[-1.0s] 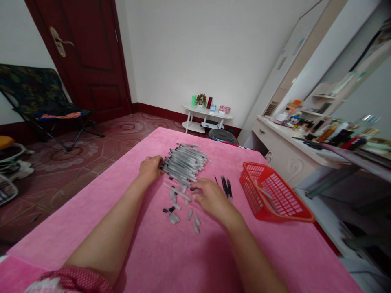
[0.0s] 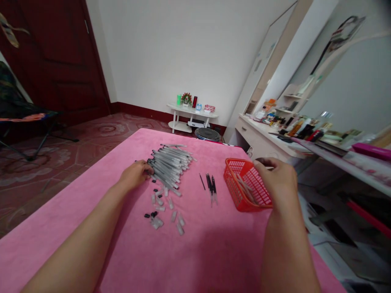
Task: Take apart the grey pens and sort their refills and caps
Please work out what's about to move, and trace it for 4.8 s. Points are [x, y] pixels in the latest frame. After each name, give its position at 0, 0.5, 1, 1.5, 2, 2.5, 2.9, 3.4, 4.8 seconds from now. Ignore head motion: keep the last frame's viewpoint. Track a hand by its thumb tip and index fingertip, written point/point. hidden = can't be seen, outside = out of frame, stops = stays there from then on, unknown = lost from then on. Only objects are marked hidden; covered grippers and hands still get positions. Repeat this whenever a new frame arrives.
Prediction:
translucent grey pen barrel: [264, 167] [284, 159] [242, 178] hidden hidden hidden hidden hidden hidden
grey pen: [171, 188] [171, 188] [171, 188] [171, 188] [163, 189] [168, 184] [170, 186] [174, 187] [170, 175]
left hand: [148, 176]/[152, 174] [151, 175]/[152, 174] [151, 174]/[152, 174] [151, 175]/[151, 174] [145, 174]/[151, 174] [155, 176]/[164, 174] [165, 183]/[172, 182] [170, 182]/[175, 177] [162, 168]/[160, 167]
right hand: [256, 162]/[257, 163] [285, 152]/[281, 149] [243, 173]/[241, 173] [239, 171]/[240, 171] [168, 194]/[167, 196] [171, 183]/[171, 180] [171, 186]/[175, 198] [176, 180]/[177, 194] [182, 178]/[181, 190]

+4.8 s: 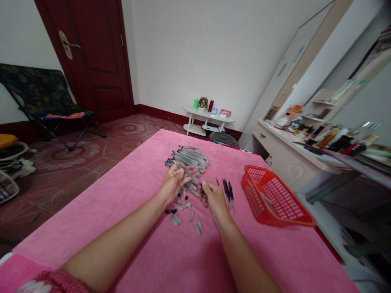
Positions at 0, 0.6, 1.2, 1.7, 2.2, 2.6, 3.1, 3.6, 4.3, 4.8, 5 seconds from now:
grey pen: [191, 177] [191, 178] [189, 179] [189, 178] [189, 178] [188, 179] [178, 171] [184, 175] [197, 182] [254, 163] [266, 190]
black pen refill: hidden hidden hidden hidden hidden hidden [196, 189] [199, 193] [218, 186] stops
left hand: [186, 169]/[184, 167] [185, 170]/[183, 169] [184, 170]/[181, 168] [184, 170]/[182, 169] [184, 170]/[181, 169] [184, 170]/[181, 169] [178, 166]/[176, 167] [183, 168]/[181, 168] [191, 173]/[192, 172] [186, 178]/[192, 178] [182, 179]/[188, 180]
right hand: [204, 180]/[201, 192] [200, 182]/[198, 190] [198, 184]/[197, 188] [199, 184]/[198, 191] [199, 184]/[198, 188] [198, 186]/[197, 192] [196, 195]/[197, 194] [198, 196]/[201, 203] [210, 192]/[215, 193] [250, 175]/[254, 176] [262, 178]/[268, 181]

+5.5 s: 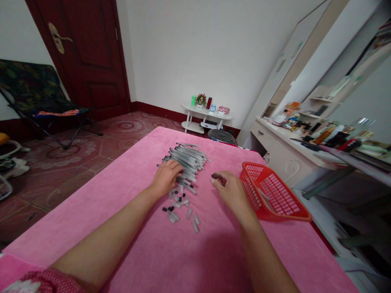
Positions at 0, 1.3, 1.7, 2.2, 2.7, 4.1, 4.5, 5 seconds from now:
grey pen: [182, 178] [179, 169] [188, 176] [188, 176] [188, 177] [185, 178] [174, 171] [172, 169]
left hand: [181, 175]/[185, 174] [175, 158]/[173, 157] [185, 168]/[183, 166] [185, 168]/[182, 167] [185, 168]/[182, 167] [186, 169]/[184, 170] [181, 165]/[179, 167] [179, 164]/[178, 166]
right hand: [213, 180]/[211, 177] [187, 196]/[187, 193] [196, 183]/[196, 190] [196, 183]/[196, 186] [197, 183]/[196, 189] [195, 189]/[197, 190] [188, 198]/[191, 196] [199, 204]/[204, 210]

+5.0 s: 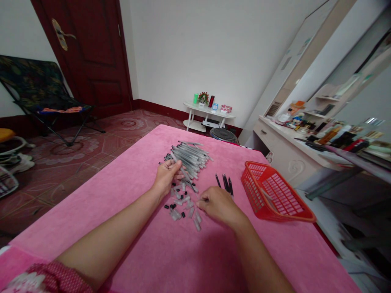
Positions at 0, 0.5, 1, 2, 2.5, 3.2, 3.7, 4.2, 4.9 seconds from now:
grey pen: [174, 167] [175, 167] [195, 175] hidden hidden hidden hidden hidden hidden
grey pen: hidden hidden hidden [190, 182] [195, 186] [195, 188] [194, 187] [195, 188] [178, 164]
black pen refill: [192, 191] [217, 182] stops
left hand: [182, 162]/[180, 164] [183, 162]/[181, 164] [196, 172]/[196, 173] [184, 177]/[188, 178] [196, 186]/[200, 185] [196, 189]/[190, 191] [196, 185]/[188, 191] [193, 188]/[195, 189] [173, 153]/[173, 154]
right hand: [201, 202]/[206, 209] [221, 193]/[230, 197] [203, 186]/[203, 175] [224, 177]/[223, 174] [200, 185]/[201, 196] [200, 191]/[202, 195] [201, 189]/[202, 192] [199, 185]/[203, 197] [189, 195]/[189, 192]

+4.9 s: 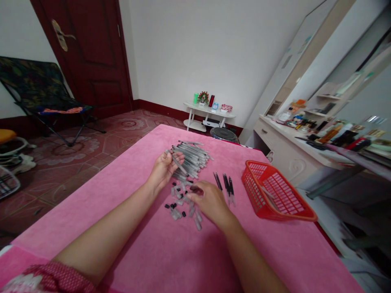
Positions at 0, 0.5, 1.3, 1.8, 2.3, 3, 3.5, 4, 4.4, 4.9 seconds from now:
grey pen: [178, 164] [193, 172] [192, 174] [193, 174] [193, 174] [192, 174] [188, 171] [165, 156] [170, 159] [182, 166]
black pen refill: hidden hidden hidden hidden hidden hidden hidden [198, 182] [223, 170] [224, 176]
left hand: [174, 152]/[173, 153] [189, 166]/[187, 163] [190, 168]/[186, 166] [189, 168]/[186, 166] [189, 168]/[186, 166] [189, 168]/[187, 166] [186, 166]/[184, 164] [166, 153]/[165, 154] [169, 155]/[169, 156] [186, 163]/[185, 163]
right hand: [189, 195]/[190, 191] [202, 180]/[201, 185] [200, 181]/[200, 183] [201, 180]/[200, 183] [200, 181]/[198, 186] [198, 182]/[198, 186] [198, 185]/[197, 186] [206, 193]/[207, 199] [228, 178]/[228, 185] [211, 178]/[212, 177]

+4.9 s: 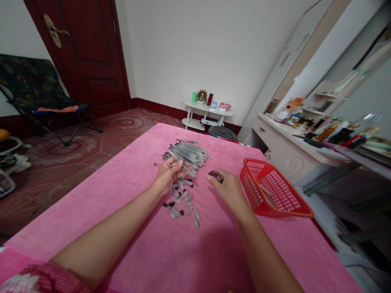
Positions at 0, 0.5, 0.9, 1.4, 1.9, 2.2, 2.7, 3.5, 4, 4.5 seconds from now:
grey pen: [180, 164] [241, 152] hidden hidden hidden hidden hidden hidden hidden hidden
grey pen: hidden hidden hidden [181, 174] [193, 178] [193, 183] [194, 181] [174, 165] [182, 165] [188, 168]
left hand: [184, 162]/[183, 161] [186, 165]/[187, 163] [177, 173]/[180, 171] [177, 173]/[179, 173] [189, 176]/[194, 175] [191, 182]/[195, 181] [191, 181]/[188, 185] [178, 162]/[178, 170] [180, 159]/[179, 156] [184, 162]/[182, 159]
right hand: [209, 176]/[210, 175] [247, 166]/[247, 167] [252, 172]/[253, 174] [198, 190]/[193, 187] [200, 184]/[199, 189] [198, 183]/[200, 193] [198, 184]/[197, 187] [213, 173]/[209, 176] [194, 183]/[192, 184] [200, 178]/[199, 186]

